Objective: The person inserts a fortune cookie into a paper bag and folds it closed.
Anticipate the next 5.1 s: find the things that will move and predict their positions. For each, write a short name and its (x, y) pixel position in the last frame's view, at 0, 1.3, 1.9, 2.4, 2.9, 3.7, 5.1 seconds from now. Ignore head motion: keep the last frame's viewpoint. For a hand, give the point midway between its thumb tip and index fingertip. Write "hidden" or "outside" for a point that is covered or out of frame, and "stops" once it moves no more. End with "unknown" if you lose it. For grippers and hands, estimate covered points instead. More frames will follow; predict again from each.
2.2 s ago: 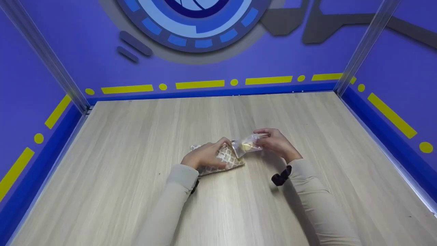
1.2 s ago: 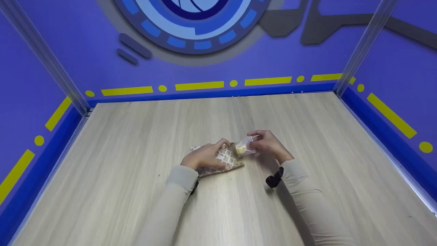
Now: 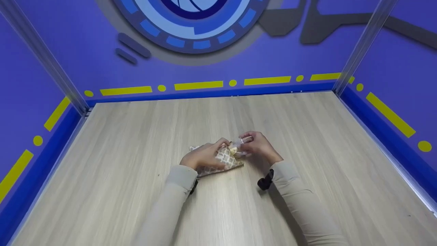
right hand: (242, 146) (235, 149) (234, 149) (234, 149) (234, 149) (239, 137) (238, 135)

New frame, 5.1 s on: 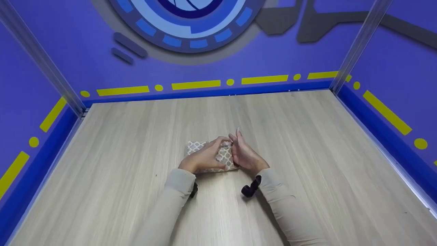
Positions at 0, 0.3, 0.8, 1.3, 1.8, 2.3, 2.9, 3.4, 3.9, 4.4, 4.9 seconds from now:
patterned paper bag: (212, 156) (212, 157) (213, 160) (214, 162) (213, 160) (213, 158) (220, 155) (224, 151) stops
left hand: (230, 156) (227, 156) (226, 157) (225, 158) (224, 153) (224, 146) (220, 135) stops
right hand: (235, 135) (234, 135) (234, 141) (240, 141) (240, 144) (236, 147) (239, 134) (239, 130) (236, 133) stops

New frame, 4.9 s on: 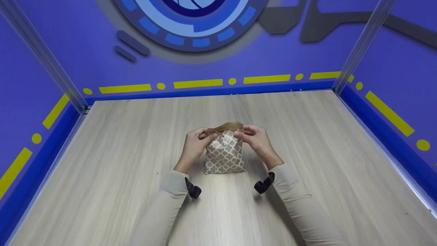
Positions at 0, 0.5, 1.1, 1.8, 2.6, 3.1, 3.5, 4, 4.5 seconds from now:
patterned paper bag: (225, 150) (224, 151) (224, 153) (224, 157) (225, 160) (224, 162) stops
left hand: (219, 136) (217, 137) (217, 137) (217, 139) (215, 145) (216, 145) stops
right hand: (238, 134) (238, 134) (239, 135) (238, 138) (240, 143) (239, 144) (237, 144) stops

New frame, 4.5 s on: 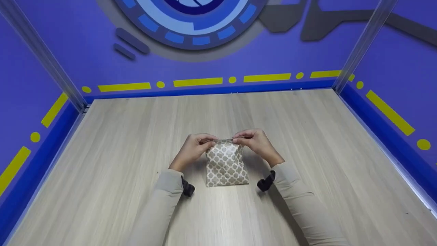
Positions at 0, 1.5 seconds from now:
right hand: (236, 142) (245, 141)

